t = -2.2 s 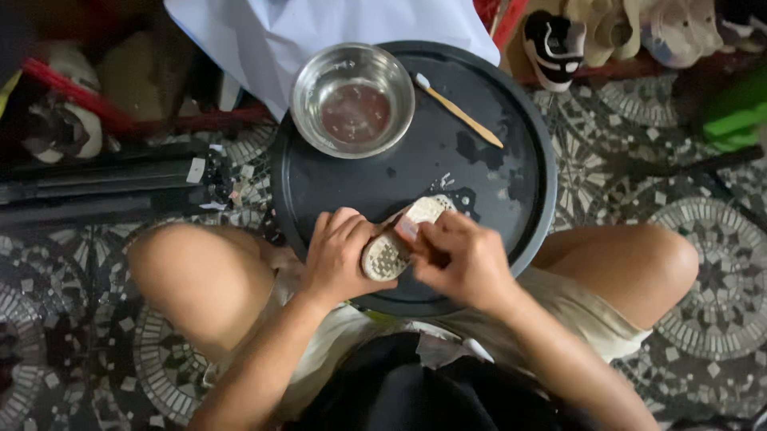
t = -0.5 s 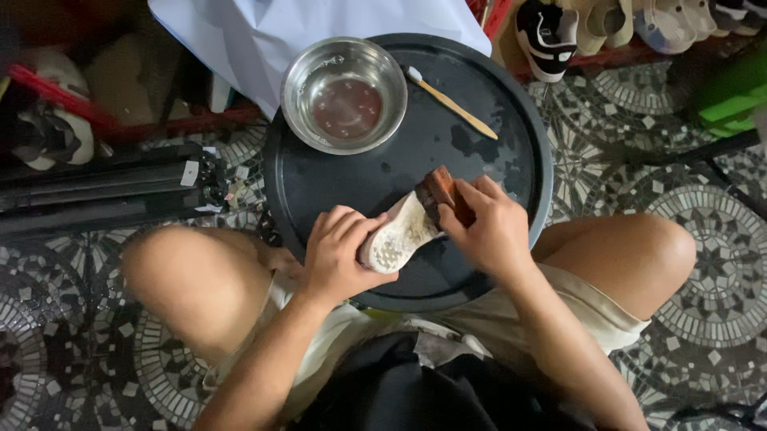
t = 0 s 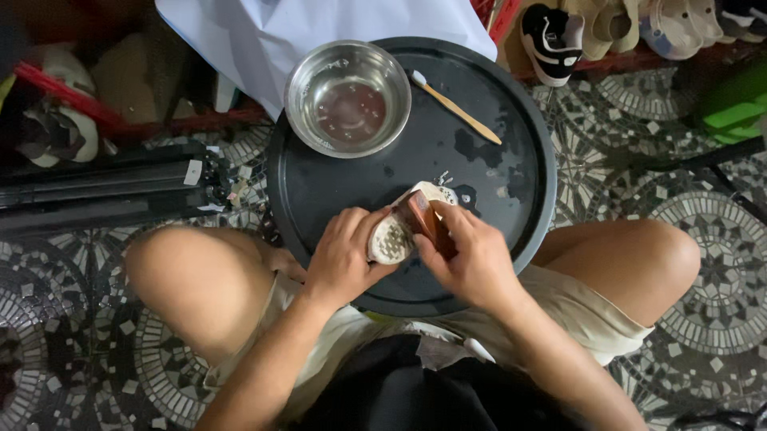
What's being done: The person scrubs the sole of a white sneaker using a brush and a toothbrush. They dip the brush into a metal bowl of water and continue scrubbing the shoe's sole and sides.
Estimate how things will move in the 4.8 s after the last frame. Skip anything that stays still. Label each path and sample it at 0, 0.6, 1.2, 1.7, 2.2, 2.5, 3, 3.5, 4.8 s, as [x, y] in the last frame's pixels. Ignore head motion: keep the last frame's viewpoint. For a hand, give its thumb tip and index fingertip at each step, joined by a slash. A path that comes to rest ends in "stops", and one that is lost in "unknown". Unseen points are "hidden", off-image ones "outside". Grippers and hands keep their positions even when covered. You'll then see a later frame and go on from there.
brown wooden scrub brush: [427, 223] [445, 200] [421, 225] [442, 199] [435, 227] [436, 228] [452, 193] [432, 211] [447, 225]
left hand: [404, 255]/[389, 212] [393, 265]/[387, 213] [385, 246]/[377, 219] [387, 240]/[383, 218] [389, 246]/[372, 240] [385, 249]/[369, 245] [389, 251]/[368, 246] [382, 249]/[367, 246] [390, 243]/[365, 242]
right hand: [419, 240]/[431, 206] [436, 210]/[452, 185] [412, 243]/[423, 222] [436, 212]/[454, 194] [423, 238]/[434, 240] [424, 242]/[447, 246] [447, 207]/[462, 204] [426, 226]/[455, 231] [444, 238]/[446, 213]

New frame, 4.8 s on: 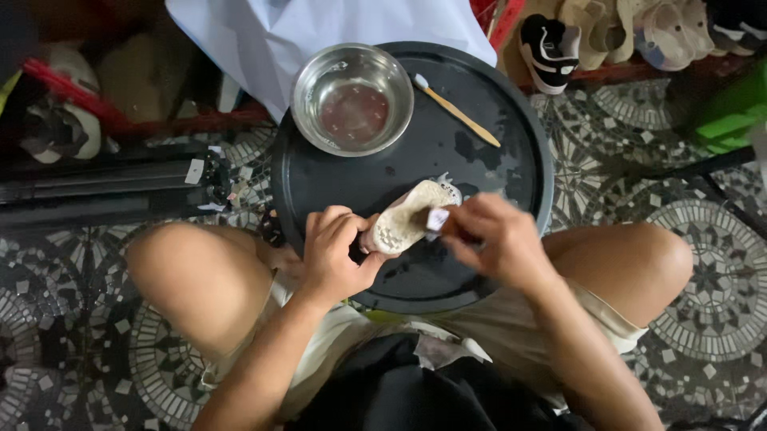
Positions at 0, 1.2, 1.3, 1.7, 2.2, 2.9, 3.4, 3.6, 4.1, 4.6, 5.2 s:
small white sneaker: [407, 218] [408, 214] [402, 222] [404, 221] [408, 221] [411, 223] [407, 228] [413, 224] [426, 205] [419, 214] [401, 213]
brown wooden scrub brush: [448, 224] [409, 236] [428, 215] [433, 214] [438, 220] [451, 189] [433, 217] [457, 186] [456, 188] [454, 195] [441, 205]
left hand: [392, 241]/[367, 238] [380, 238]/[374, 231] [386, 241]/[377, 231] [385, 243]/[377, 231] [387, 243]/[378, 237] [391, 255]/[374, 244] [402, 259]/[372, 247] [401, 258]/[374, 245] [421, 244]/[399, 235] [428, 206]/[414, 193] [423, 245]/[395, 182]
right hand: [445, 237]/[447, 212] [411, 247]/[411, 224] [425, 230]/[431, 212] [427, 229]/[436, 212] [438, 226]/[443, 223] [445, 199]/[462, 187] [421, 232]/[438, 225] [455, 194]/[466, 181] [454, 198]/[468, 177] [451, 206]/[462, 180] [437, 219]/[445, 202]

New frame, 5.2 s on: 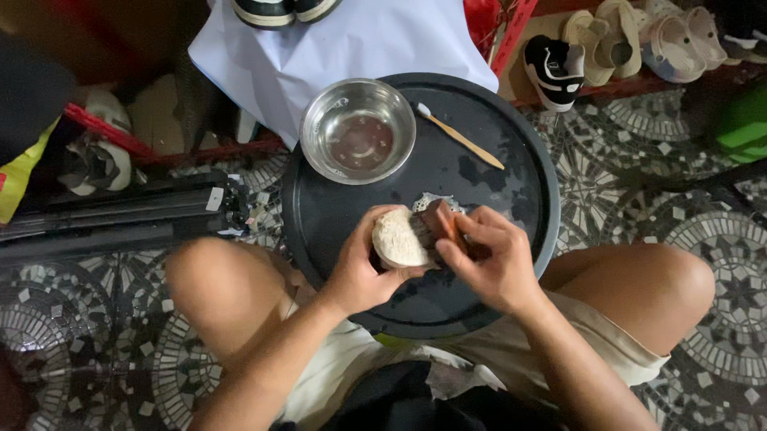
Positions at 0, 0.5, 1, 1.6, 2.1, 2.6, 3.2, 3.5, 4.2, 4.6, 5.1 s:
small white sneaker: [405, 238] [403, 253] [409, 253] [406, 253] [410, 260] [400, 259] [405, 255] [402, 261] [394, 272] stops
brown wooden scrub brush: [445, 230] [434, 252] [430, 274] [427, 271] [436, 243] [437, 267] [438, 287] [466, 234] [360, 127] [356, 125] [370, 103]
left hand: [427, 270]/[399, 208] [416, 268]/[392, 224] [414, 276]/[402, 224] [412, 270]/[397, 220] [423, 276]/[407, 228] [402, 276]/[384, 229] [412, 271]/[382, 225] [410, 279]/[380, 234] [402, 301]/[370, 253] stops
right hand: [441, 244]/[448, 227] [425, 267]/[437, 244] [426, 289]/[428, 257] [422, 286]/[426, 258] [430, 258]/[432, 232] [425, 283]/[432, 256] [434, 301]/[432, 273] [464, 252]/[464, 229] [356, 136]/[374, 129] [358, 139]/[363, 126] [371, 115]/[382, 105]

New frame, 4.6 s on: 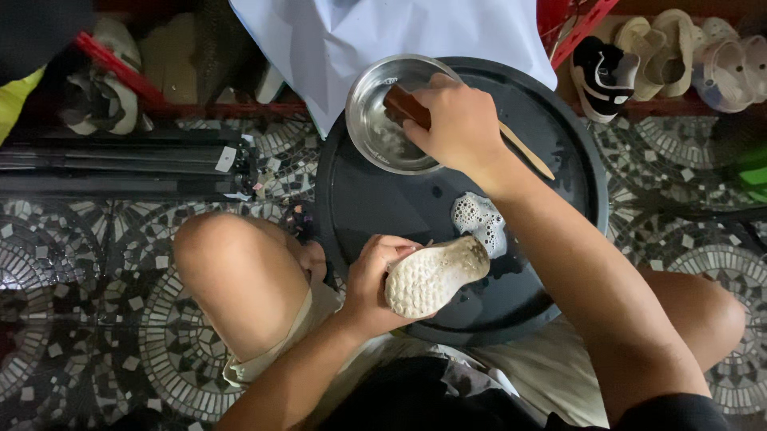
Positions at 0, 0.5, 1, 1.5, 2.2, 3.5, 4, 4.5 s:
brown wooden scrub brush: [407, 108] [434, 87] [463, 121] [480, 245] [498, 237] [511, 254] [503, 277] [495, 280]
left hand: [439, 305]/[412, 250] [441, 306]/[411, 251] [444, 305]/[408, 251] [439, 290]/[404, 261] [427, 272]/[420, 268] [427, 269]/[419, 265] [426, 267]/[420, 265] [422, 262]/[423, 268]
right hand: [408, 123]/[415, 109] [433, 100]/[444, 91] [468, 122]/[463, 123] [476, 262]/[480, 234] [491, 250]/[502, 224] [506, 270]/[513, 249] [495, 291]/[495, 270] [485, 297]/[492, 275]

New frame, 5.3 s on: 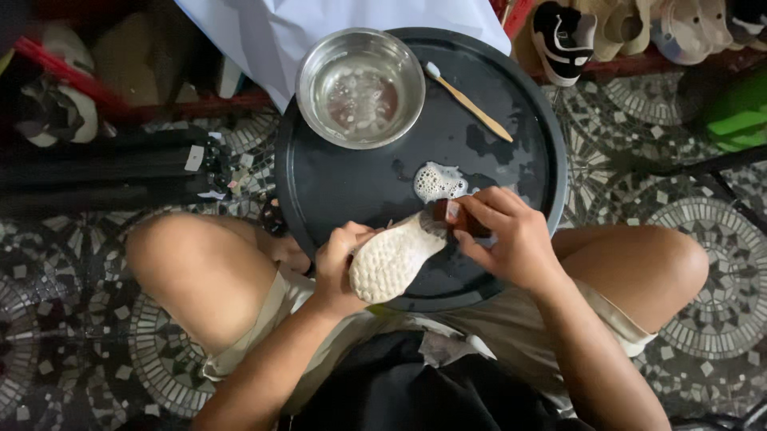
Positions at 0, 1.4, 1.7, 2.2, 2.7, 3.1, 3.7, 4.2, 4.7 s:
brown wooden scrub brush: [458, 218] [445, 225] [446, 225] [431, 256] [455, 217] [440, 255] [447, 254] [460, 208] [439, 240]
left hand: [376, 240]/[379, 233] [381, 240]/[379, 240] [392, 251]/[379, 236] [394, 250]/[381, 235] [400, 258]/[377, 234] [392, 244]/[386, 231] [384, 241]/[381, 229] [383, 233]/[385, 227] [385, 251]/[380, 241]
right hand: [459, 230]/[459, 204] [470, 215]/[436, 214] [467, 215]/[434, 218] [444, 240]/[413, 249] [469, 211]/[448, 205] [444, 241]/[425, 246] [441, 241]/[424, 254] [477, 199]/[456, 195] [453, 232]/[430, 233]

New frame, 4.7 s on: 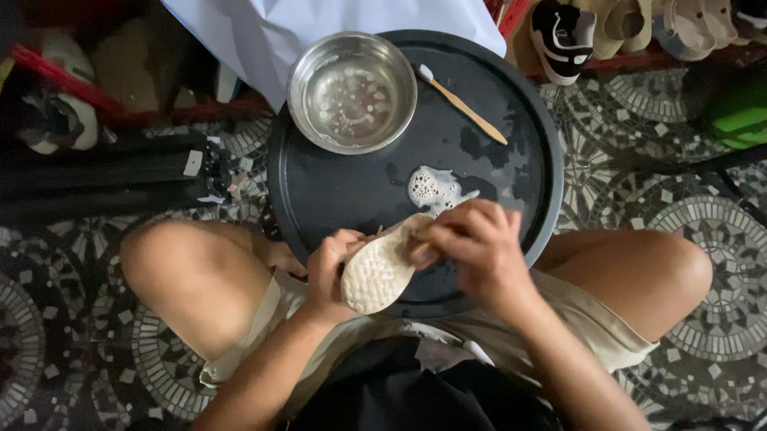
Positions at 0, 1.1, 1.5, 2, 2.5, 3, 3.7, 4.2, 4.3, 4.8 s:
small white sneaker: [387, 262] [388, 257] [388, 262] [389, 262] [391, 264] [380, 262] [386, 259] [385, 251] stops
brown wooden scrub brush: [433, 247] [444, 220] [431, 245] [429, 239] [428, 215] [386, 268] [388, 250] [396, 269] [389, 287] [436, 238]
left hand: [377, 258]/[373, 248] [362, 236]/[373, 236] [365, 237]/[381, 243] [382, 255]/[373, 244] [378, 249]/[375, 247] [380, 263]/[362, 250] [390, 268]/[362, 245] [391, 273]/[362, 262] [392, 267]/[364, 249] [394, 260]/[366, 229]
right hand: [446, 238]/[424, 240] [455, 218]/[435, 221] [447, 235]/[430, 243] [442, 225]/[430, 235] [445, 209]/[420, 211] [395, 256]/[372, 259] [413, 236]/[380, 246] [418, 231]/[393, 236] [408, 260]/[376, 279] [458, 223]/[435, 239]

